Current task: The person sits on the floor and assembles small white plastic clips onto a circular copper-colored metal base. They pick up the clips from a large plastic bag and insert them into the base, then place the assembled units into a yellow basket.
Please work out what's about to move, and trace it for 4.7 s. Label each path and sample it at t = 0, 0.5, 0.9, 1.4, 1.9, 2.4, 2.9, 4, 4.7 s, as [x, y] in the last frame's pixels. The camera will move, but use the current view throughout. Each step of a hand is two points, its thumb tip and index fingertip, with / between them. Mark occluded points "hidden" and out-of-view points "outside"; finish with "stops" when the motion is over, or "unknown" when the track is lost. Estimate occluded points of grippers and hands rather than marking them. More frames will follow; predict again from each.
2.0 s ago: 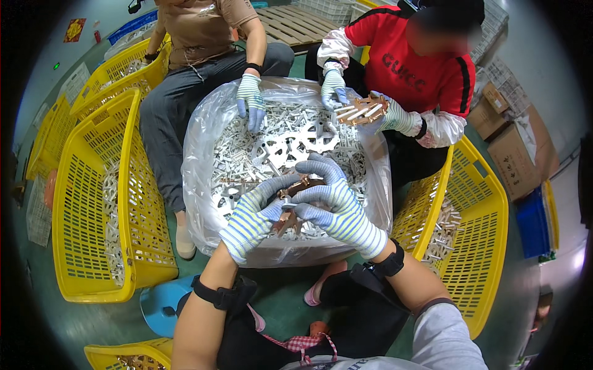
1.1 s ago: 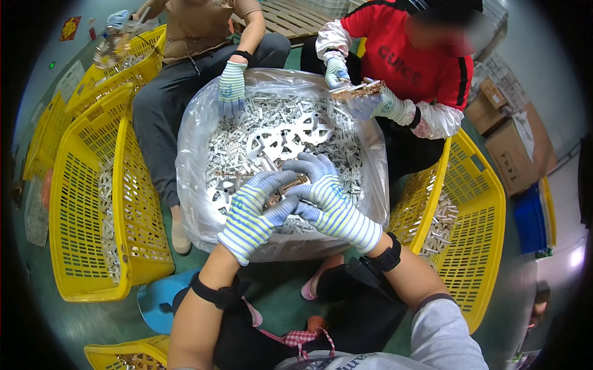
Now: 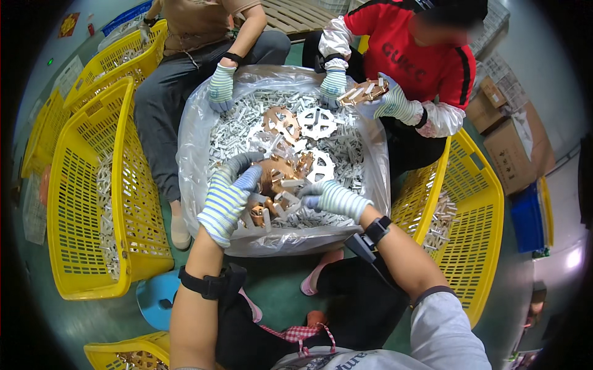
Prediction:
round copper base with white clips: [276, 188] [295, 225] [286, 223] [297, 192] [291, 188] [292, 185] [302, 219] [295, 201] [295, 203]
left hand: [255, 168]/[261, 160] [290, 187]/[295, 189] [283, 183]/[285, 200] [287, 191]/[289, 177] [284, 190]/[291, 170] [299, 198]/[296, 174] [302, 194]/[300, 186] [279, 180]/[289, 171] [294, 189]/[285, 176]
right hand: [306, 202]/[300, 197] [310, 180]/[298, 174] [316, 184]/[304, 169] [313, 177]/[313, 168] [300, 198]/[298, 186] [302, 201]/[295, 189] [322, 166]/[303, 146] [309, 191]/[308, 180] [303, 200]/[301, 185]

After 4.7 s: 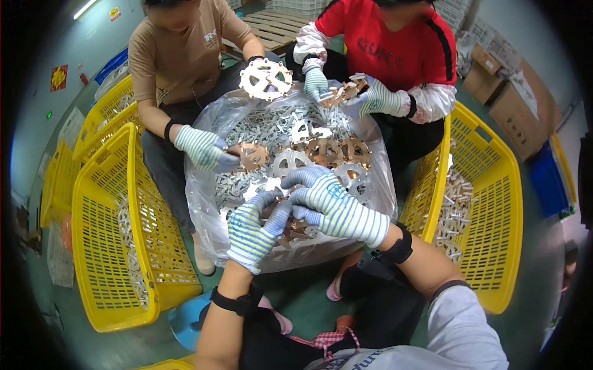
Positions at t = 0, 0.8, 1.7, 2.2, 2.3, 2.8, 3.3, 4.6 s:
round copper base with white clips: [289, 217] [284, 221] [294, 199] [282, 187] [273, 183] [268, 176] [290, 195] [291, 192]
left hand: [286, 205]/[278, 194] [250, 189]/[260, 188] [263, 204]/[253, 179] [258, 196]/[258, 188] [251, 193]/[251, 183] [244, 192]/[245, 181] [258, 200]/[261, 191] [241, 191]/[251, 180]
right hand: [294, 214]/[290, 201] [300, 190]/[286, 177] [318, 164]/[305, 159] [312, 175]/[316, 147] [300, 202]/[306, 171] [298, 211]/[292, 185] [319, 163]/[307, 148] [323, 160]/[307, 151]

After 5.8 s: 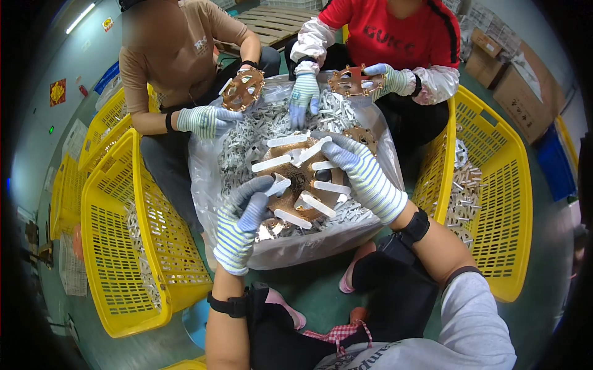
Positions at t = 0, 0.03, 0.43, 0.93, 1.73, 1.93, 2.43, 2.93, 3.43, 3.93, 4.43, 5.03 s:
round copper base with white clips: [299, 179] [299, 180] [301, 184] [300, 184] [300, 194] [300, 203] [304, 211] [297, 207] [294, 207] [294, 211] [291, 212] [298, 221]
left hand: [265, 196]/[270, 182] [269, 198]/[273, 183] [279, 205]/[285, 193] [258, 195]/[261, 183] [249, 190]/[258, 182] [258, 191]/[259, 175] [271, 199]/[274, 184] [270, 196]/[269, 182] [265, 191]/[263, 177] [266, 192]/[266, 177] [267, 192]/[267, 178] [276, 197]/[277, 183]
right hand: [329, 144]/[313, 143] [329, 145]/[313, 142] [328, 146]/[313, 142] [326, 145]/[311, 142] [321, 156]/[305, 152] [316, 165]/[302, 159] [313, 174]/[299, 167] [313, 174]/[301, 166] [305, 182]/[295, 170] [304, 181]/[297, 178] [308, 189]/[298, 168] [303, 194]/[294, 183]

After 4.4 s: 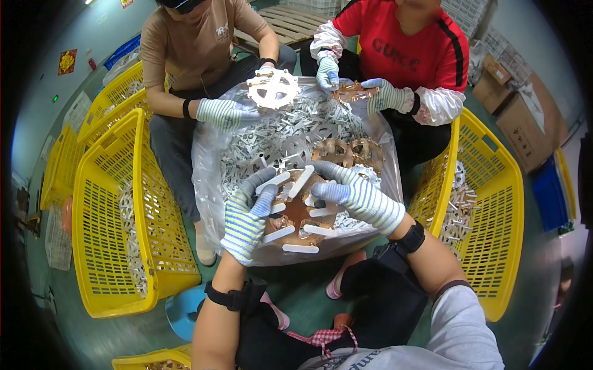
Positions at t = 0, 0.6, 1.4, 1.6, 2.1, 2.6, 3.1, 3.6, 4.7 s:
round copper base with white clips: [296, 210] [302, 219] [276, 193] [278, 189] [279, 188] [286, 194] [290, 198] [289, 200] [368, 211]
left hand: [274, 188]/[275, 174] [283, 193]/[285, 180] [249, 176]/[245, 160] [252, 176]/[244, 162] [252, 176]/[247, 162] [260, 179]/[255, 165] [240, 173]/[264, 167] [248, 172]/[262, 165] [284, 192]/[299, 174]
right hand: [316, 189]/[306, 168] [311, 193]/[302, 183] [309, 187]/[297, 181] [303, 192]/[293, 192] [300, 195]/[292, 194] [309, 182]/[297, 172] [310, 182]/[302, 171] [334, 152]/[304, 164] [379, 237]/[375, 214]

